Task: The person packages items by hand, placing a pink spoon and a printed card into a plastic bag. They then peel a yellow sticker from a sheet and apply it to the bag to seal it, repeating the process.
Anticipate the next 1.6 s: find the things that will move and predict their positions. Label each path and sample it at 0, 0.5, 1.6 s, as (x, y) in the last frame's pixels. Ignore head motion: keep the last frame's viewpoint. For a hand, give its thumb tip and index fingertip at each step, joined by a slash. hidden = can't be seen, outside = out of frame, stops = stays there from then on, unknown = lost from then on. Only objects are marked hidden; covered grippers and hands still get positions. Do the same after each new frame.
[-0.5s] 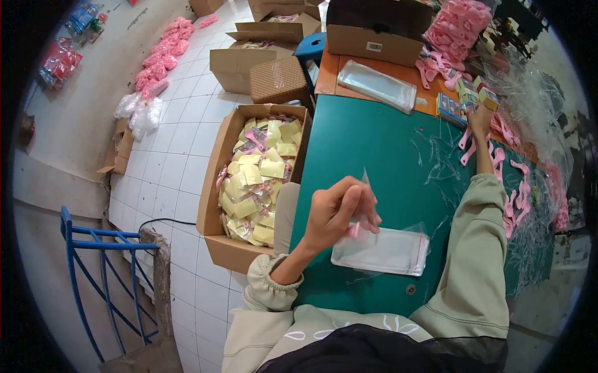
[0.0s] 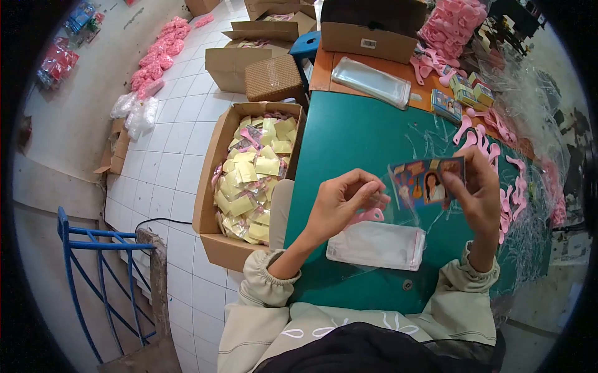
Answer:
clear plastic bag with pink spoon: (374, 211) (378, 214) (384, 222)
printed picture card: (427, 182) (438, 184) (400, 213)
left hand: (375, 184)/(380, 188) (379, 187)/(382, 188) (389, 203)/(388, 192)
right hand: (446, 172)/(450, 164) (451, 186)/(457, 182) (414, 215)/(422, 204)

